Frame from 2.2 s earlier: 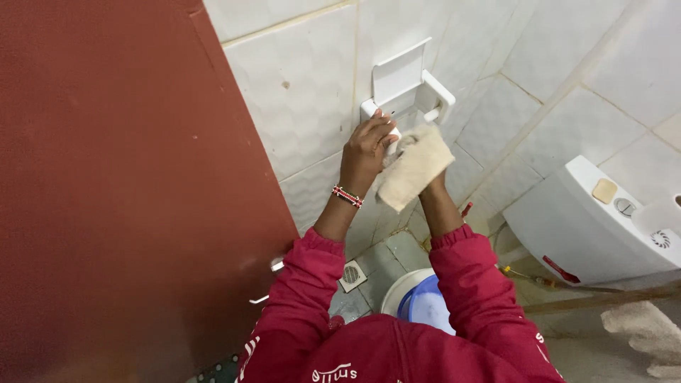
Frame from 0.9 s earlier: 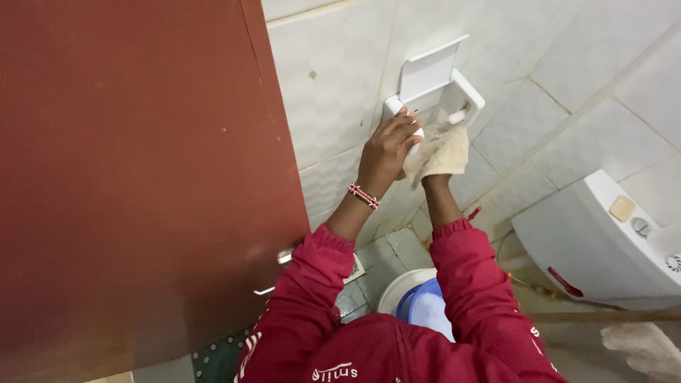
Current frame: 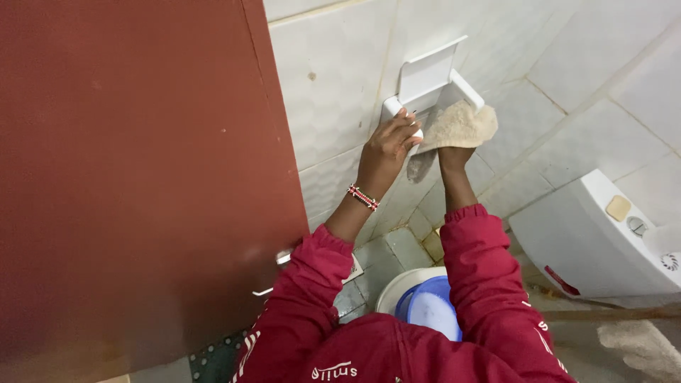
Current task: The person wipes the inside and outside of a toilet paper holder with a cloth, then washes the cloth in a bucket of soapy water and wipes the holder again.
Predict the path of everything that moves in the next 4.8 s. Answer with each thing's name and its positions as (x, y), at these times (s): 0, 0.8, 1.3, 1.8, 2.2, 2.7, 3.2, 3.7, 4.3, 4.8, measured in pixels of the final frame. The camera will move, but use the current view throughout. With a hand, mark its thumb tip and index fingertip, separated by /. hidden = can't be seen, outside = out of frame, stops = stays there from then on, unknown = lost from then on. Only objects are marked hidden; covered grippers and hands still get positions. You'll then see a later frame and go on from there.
beige cleaning cloth: (460, 128) (451, 139) (463, 162) (442, 113) (437, 126) (434, 114) (441, 109) (513, 219) (479, 299) (457, 322)
left hand: (417, 141)/(418, 126) (418, 141)/(417, 125) (417, 142)/(416, 127) (414, 141)/(413, 128) (415, 142)/(416, 126) (413, 143)/(414, 130) (417, 144)/(418, 131) (422, 144)/(422, 134) (476, 283)/(508, 273) (461, 312)/(487, 319)
right hand: (442, 119)/(456, 110) (457, 119)/(463, 112) (446, 151)/(449, 141) (412, 105)/(417, 90) (410, 124)/(412, 103) (409, 119)/(405, 98) (430, 89)/(439, 82) (477, 213)/(488, 181) (460, 298)/(448, 291) (435, 327)/(429, 315)

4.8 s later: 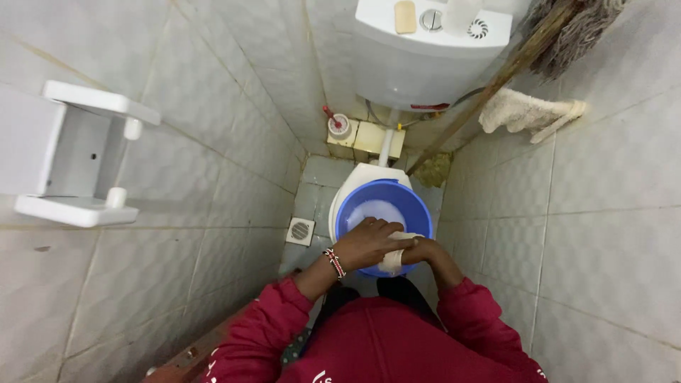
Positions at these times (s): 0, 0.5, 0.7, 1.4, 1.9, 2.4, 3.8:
beige cleaning cloth: (395, 251) (391, 247) (395, 238) (391, 222) (396, 239) (392, 224) (389, 237)
left hand: (382, 249)/(407, 243) (387, 238)/(384, 228) (381, 238)/(382, 226) (400, 224)/(399, 233) (389, 224)/(393, 232) (391, 220)/(398, 226) (398, 209)/(401, 204)
right hand: (386, 261)/(379, 250) (395, 254)/(394, 242) (410, 244)/(409, 233) (386, 231)/(388, 228) (400, 221)/(405, 223) (386, 230)/(388, 235) (386, 237)/(386, 244)

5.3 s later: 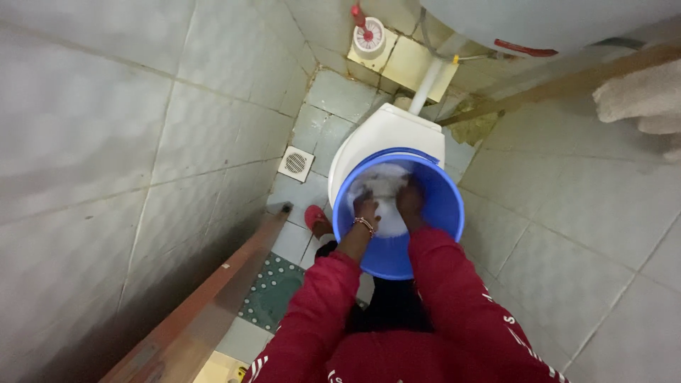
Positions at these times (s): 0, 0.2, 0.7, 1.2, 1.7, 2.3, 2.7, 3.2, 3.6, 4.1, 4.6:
beige cleaning cloth: (383, 187) (380, 188) (375, 207) (381, 183) (372, 214) (386, 188) (388, 223) (399, 227) (408, 233) (386, 245) (398, 242)
left hand: (370, 181)/(373, 194) (373, 181)/(373, 194) (374, 178)/(376, 185) (371, 181)/(364, 197) (371, 175)/(375, 184) (371, 179)/(375, 186) (382, 187)/(387, 189) (407, 232)/(402, 210) (403, 245)/(410, 239) (398, 224)/(403, 229) (409, 256)/(404, 246)
right hand: (396, 176)/(401, 165) (379, 194)/(383, 186) (372, 203)/(379, 208) (389, 191)/(397, 172) (370, 208)/(375, 220) (381, 200)/(385, 180) (391, 231)/(386, 225) (399, 231)/(392, 222) (403, 225)/(406, 215) (415, 256)/(404, 234) (411, 248)/(400, 221)

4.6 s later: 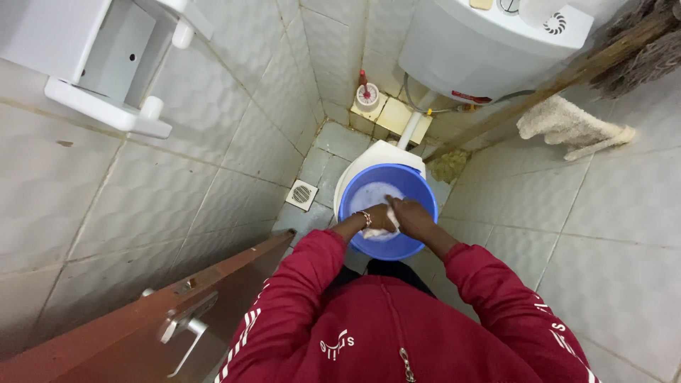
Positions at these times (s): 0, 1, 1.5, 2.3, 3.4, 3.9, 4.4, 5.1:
beige cleaning cloth: (388, 218) (384, 216) (395, 219) (394, 220) (395, 220) (395, 216) (390, 224) (384, 234)
left hand: (397, 229)/(393, 226) (395, 217)/(396, 217) (398, 232)/(393, 227) (389, 219)/(398, 214) (395, 224)/(392, 213) (387, 217)/(392, 208) (386, 225)/(391, 216) (396, 235)/(393, 239)
right hand: (399, 219)/(388, 198) (401, 221)/(393, 206) (395, 218)/(397, 213) (390, 235)/(390, 229) (399, 221)/(393, 207) (389, 223)/(393, 216) (388, 233)/(387, 228) (395, 227)/(392, 220)

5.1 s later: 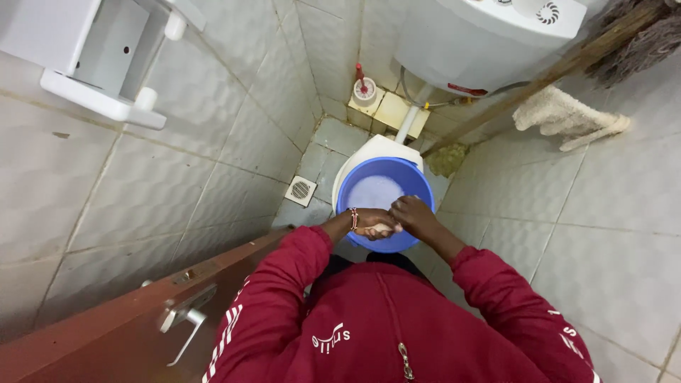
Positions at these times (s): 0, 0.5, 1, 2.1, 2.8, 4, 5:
beige cleaning cloth: (385, 228) (398, 212) (399, 209) (384, 193) (385, 214) (390, 202) (394, 214)
left hand: (397, 228)/(393, 232) (394, 215)/(395, 203) (391, 209)/(395, 200) (384, 205)/(379, 197) (387, 223)/(382, 218) (386, 217)/(388, 218) (387, 212)/(390, 206)
right hand: (396, 220)/(393, 214) (397, 214)/(395, 202) (395, 213)/(396, 203) (396, 211)/(400, 199) (387, 213)/(384, 202) (394, 213)/(387, 205) (389, 215)/(392, 206)

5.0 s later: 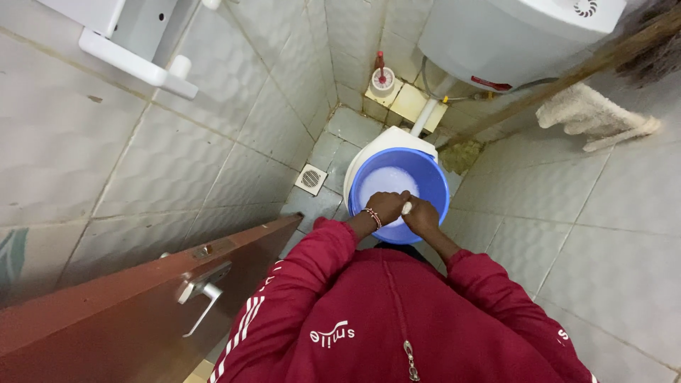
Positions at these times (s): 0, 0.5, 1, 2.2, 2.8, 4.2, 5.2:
beige cleaning cloth: (406, 207) (404, 202) (462, 202) (360, 181) (359, 181) (334, 213) (332, 195)
left hand: (400, 205)/(403, 199) (398, 197)/(401, 192) (413, 195)/(432, 178) (353, 186)/(355, 174) (334, 195)/(327, 166) (330, 191)/(316, 194) (339, 186)/(351, 185)
right hand: (401, 209)/(404, 200) (397, 215)/(399, 208) (442, 220)/(438, 205) (368, 196)/(371, 182) (379, 157)/(376, 140) (348, 189)/(347, 182) (345, 175)/(306, 185)

